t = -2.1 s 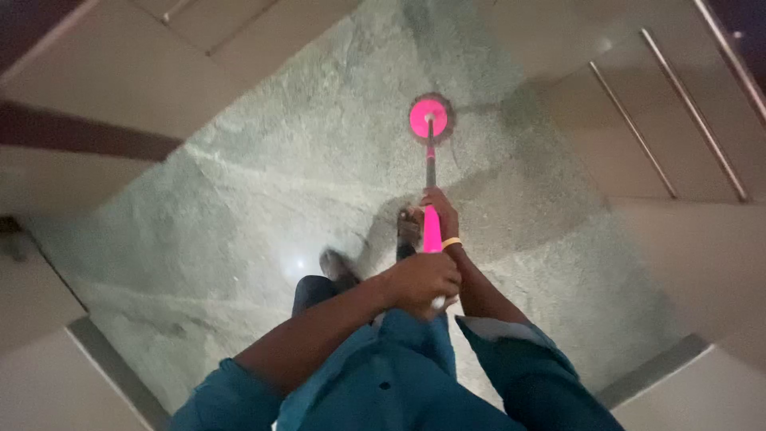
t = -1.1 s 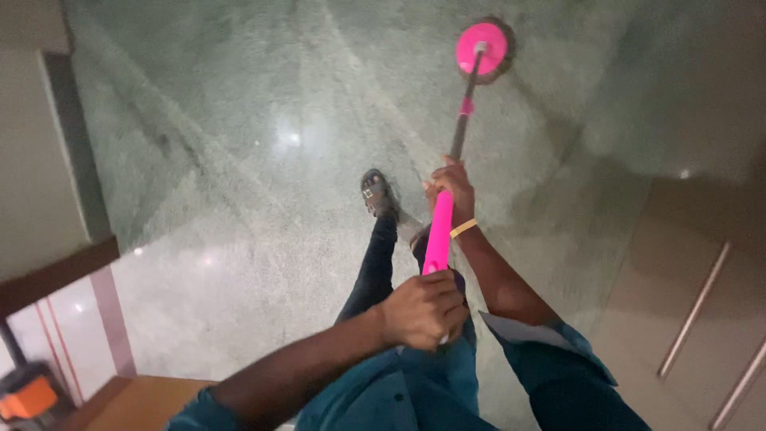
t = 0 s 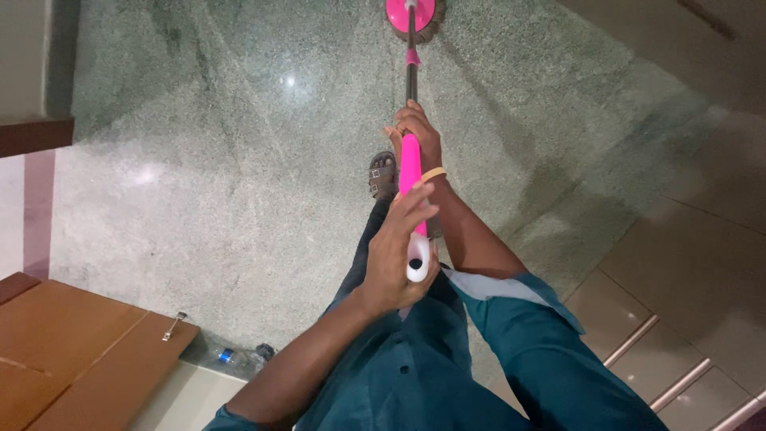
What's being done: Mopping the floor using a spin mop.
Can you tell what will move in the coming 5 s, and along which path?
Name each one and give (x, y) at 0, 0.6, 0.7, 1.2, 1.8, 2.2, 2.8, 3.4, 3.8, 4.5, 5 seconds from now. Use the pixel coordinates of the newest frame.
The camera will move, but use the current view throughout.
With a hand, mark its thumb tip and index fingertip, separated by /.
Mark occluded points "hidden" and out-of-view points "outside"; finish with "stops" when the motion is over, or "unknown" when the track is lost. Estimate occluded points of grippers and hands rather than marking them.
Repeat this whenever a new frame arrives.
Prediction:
pink spin mop: (412, 99) (410, 86) (405, 87) (394, 116) (490, 162) (575, 275) (547, 251) (274, 124) (278, 130) (555, 214) (427, 194)
left hand: (434, 249)/(431, 207) (456, 230)/(432, 189) (443, 246)/(407, 210) (414, 261)/(400, 269) (496, 316)/(490, 316) (557, 387)/(562, 386) (539, 348)/(537, 344) (318, 255)/(307, 259) (349, 252)/(338, 238) (587, 337)/(583, 323) (458, 286)/(450, 280)
right hand: (387, 130)/(400, 132) (381, 125)/(394, 130) (375, 123)/(392, 123) (369, 166)/(388, 153) (449, 185)/(461, 190) (529, 269)/(533, 281) (501, 236)/(503, 244) (301, 154)/(311, 151) (309, 150)/(318, 147) (540, 213)/(551, 223) (434, 184)/(452, 193)

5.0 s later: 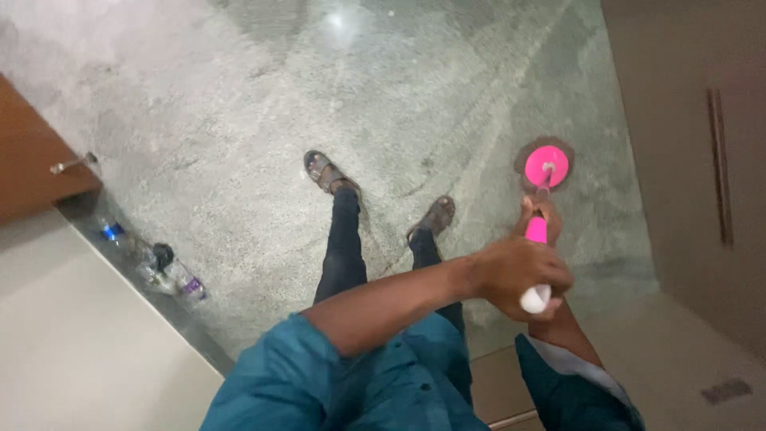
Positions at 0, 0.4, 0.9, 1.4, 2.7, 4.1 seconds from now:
pink spin mop: (540, 206) (308, 63) (194, 42) outside outside outside
left hand: (557, 305)/(548, 295) (280, 200)/(271, 190) (285, 150)/(259, 146) (494, 115)/(505, 67) outside outside
right hand: (523, 202)/(530, 220) (333, 94)/(347, 103) (242, 103)/(252, 91) outside outside outside

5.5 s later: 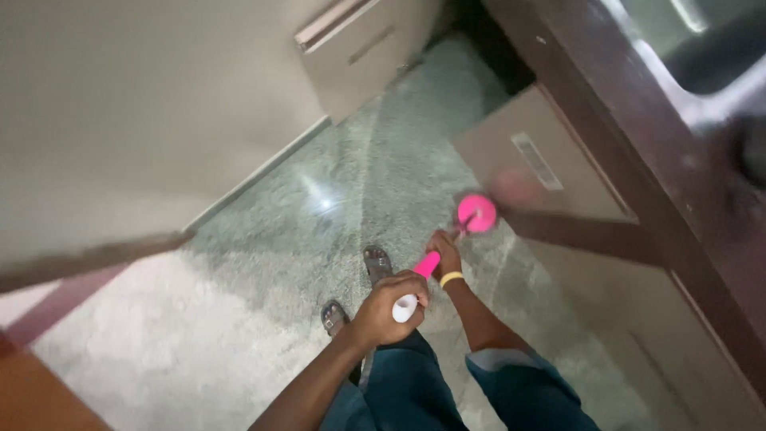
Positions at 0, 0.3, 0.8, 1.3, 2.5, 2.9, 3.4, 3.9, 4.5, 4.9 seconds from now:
pink spin mop: (450, 242) (364, 187) (302, 260) (324, 274) (199, 389) outside outside outside outside outside
left hand: (420, 310)/(422, 302) (391, 295)/(389, 287) (357, 363)/(345, 353) (372, 403)/(368, 389) outside outside outside outside outside outside
right hand: (430, 248)/(434, 252) (368, 205)/(371, 205) (315, 281)/(323, 273) (338, 283)/(346, 276) (250, 356)/(252, 349) (222, 424)/(214, 425) outside outside (205, 430)/(198, 422) outside/(121, 429)

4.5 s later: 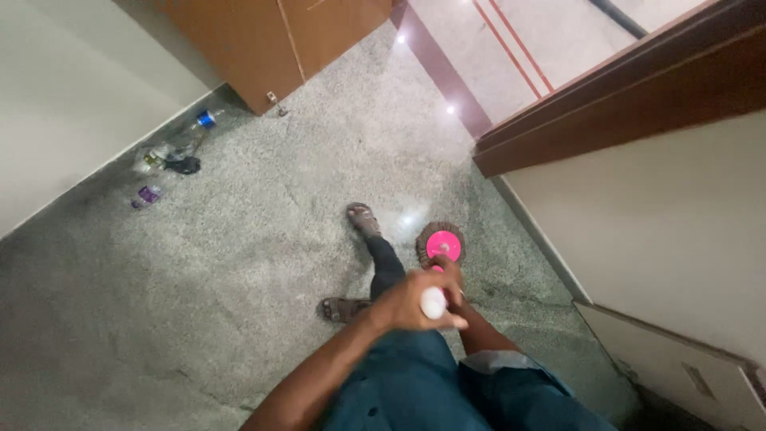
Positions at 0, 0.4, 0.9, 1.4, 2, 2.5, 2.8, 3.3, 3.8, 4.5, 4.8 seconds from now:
pink spin mop: (440, 261) (416, 155) (350, 92) (319, 117) (321, 144) (334, 160) (335, 159) (332, 153) (329, 150) (333, 136) (337, 139)
left hand: (460, 326)/(454, 305) (419, 169)/(402, 163) (366, 149)/(361, 136) (382, 163)/(350, 116) (386, 202)/(325, 132) (376, 150)/(336, 119) (341, 144)/(258, 103) (353, 183)/(325, 173) (351, 180)/(327, 163) (397, 171)/(379, 168) (391, 172)/(378, 168)
right hand: (423, 258)/(427, 250) (417, 170)/(411, 170) (353, 125)/(360, 121) (324, 150)/(333, 146) (327, 176)/(337, 173) (322, 168)/(327, 165) (331, 166)/(324, 162) (338, 174)/(332, 170) (339, 177)/(336, 174) (335, 167)/(345, 159) (339, 170)/(343, 163)

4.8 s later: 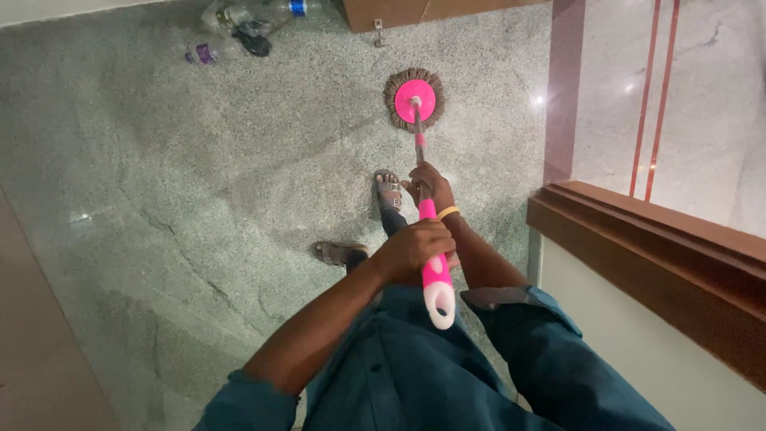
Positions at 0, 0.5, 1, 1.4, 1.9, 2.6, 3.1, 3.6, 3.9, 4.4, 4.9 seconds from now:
pink spin mop: (421, 171) (421, 167) (349, 184) (222, 235) (190, 260) (222, 243) (99, 217) outside outside (17, 253) (50, 245)
left hand: (456, 268)/(447, 257) (467, 254)/(461, 242) (368, 275)/(367, 261) (257, 312)/(247, 305) (233, 307)/(216, 297) (225, 356)/(216, 332) (23, 306)/(16, 296) outside outside outside outside
right hand: (403, 183)/(411, 178) (413, 173)/(416, 173) (353, 177)/(356, 173) (247, 229)/(246, 226) (220, 255)/(219, 252) (257, 231)/(258, 225) (168, 195)/(166, 190) (63, 238)/(58, 231) (60, 240)/(57, 234) (83, 238)/(88, 230) (132, 215)/(125, 210)

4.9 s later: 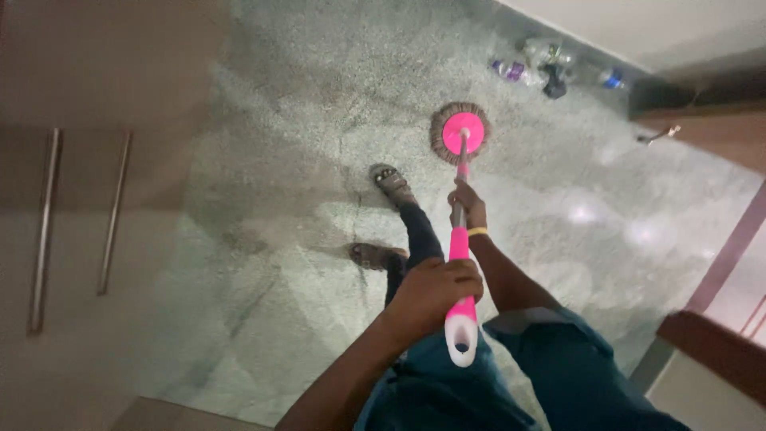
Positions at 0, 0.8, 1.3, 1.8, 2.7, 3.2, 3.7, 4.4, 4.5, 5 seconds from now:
pink spin mop: (461, 206) (383, 80) (432, 90) (481, 101) (476, 111) (476, 114) (477, 108) (481, 108) (475, 107) (385, 130)
left hand: (469, 311)/(476, 303) (429, 159)/(427, 147) (494, 191)/(485, 169) (497, 196)/(500, 180) (488, 197)/(490, 189) (496, 198)/(500, 182) (498, 198)/(502, 177) (511, 202)/(523, 173) (504, 201)/(514, 172) (443, 211)/(442, 191)
right hand: (457, 194)/(454, 187) (376, 90)/(379, 94) (424, 103)/(418, 98) (471, 123)/(466, 105) (466, 114)/(465, 104) (462, 120)/(472, 117) (461, 107)/(470, 114) (466, 108)/(476, 112) (462, 105)/(474, 111) (367, 134)/(377, 140)

